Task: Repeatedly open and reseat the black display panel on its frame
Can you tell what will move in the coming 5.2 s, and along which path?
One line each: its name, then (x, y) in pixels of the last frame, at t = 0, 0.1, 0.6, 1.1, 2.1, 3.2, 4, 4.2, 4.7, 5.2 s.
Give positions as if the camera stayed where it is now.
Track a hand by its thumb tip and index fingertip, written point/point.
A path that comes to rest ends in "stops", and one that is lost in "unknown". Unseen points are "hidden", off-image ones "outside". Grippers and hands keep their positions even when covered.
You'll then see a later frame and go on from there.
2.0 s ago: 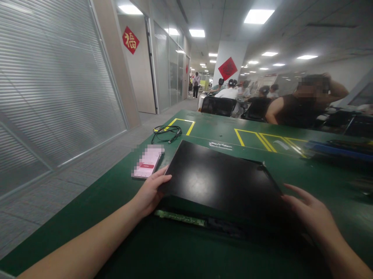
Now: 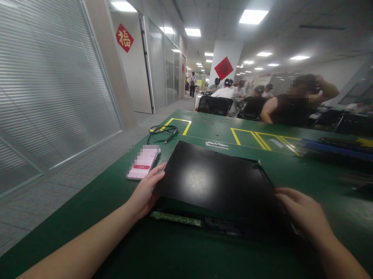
left hand: (168, 172)/(170, 163) (168, 172)/(170, 163) (168, 175)/(170, 164) (166, 183)/(171, 175) (167, 187)/(170, 178) (174, 192)/(170, 176) (172, 189)/(169, 176) stops

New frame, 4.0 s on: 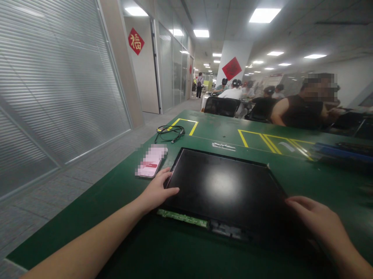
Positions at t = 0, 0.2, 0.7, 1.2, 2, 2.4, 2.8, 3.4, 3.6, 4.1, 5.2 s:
left hand: (178, 188)/(175, 175) (178, 187)/(176, 176) (177, 186)/(175, 176) (178, 185)/(177, 176) (178, 185)/(176, 174) (176, 204)/(181, 183) (171, 210)/(183, 190) (171, 208)/(183, 200) (171, 208)/(182, 202) (176, 194)/(180, 180) (175, 176)/(175, 167)
right hand: (288, 199)/(287, 204) (288, 198)/(286, 204) (288, 199)/(286, 204) (288, 199)/(286, 204) (288, 199)/(286, 204) (288, 198)/(286, 204) (288, 199)/(286, 204) (288, 199)/(287, 205) (289, 199)/(287, 205) (289, 198)/(287, 204) (285, 200)/(281, 195)

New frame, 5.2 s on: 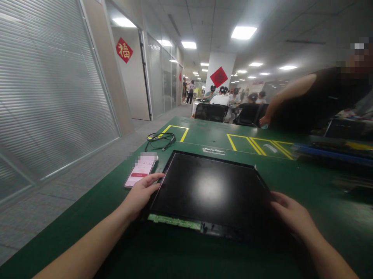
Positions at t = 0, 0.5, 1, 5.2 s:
black display panel: (213, 192) (214, 190) (215, 189) (301, 195)
left hand: (165, 185)/(166, 176) (165, 184)/(164, 174) (170, 181)/(169, 177) (169, 203)/(178, 195)
right hand: (271, 200)/(268, 194) (269, 200)/(266, 197) (269, 199)/(267, 199) (311, 203)/(325, 205)

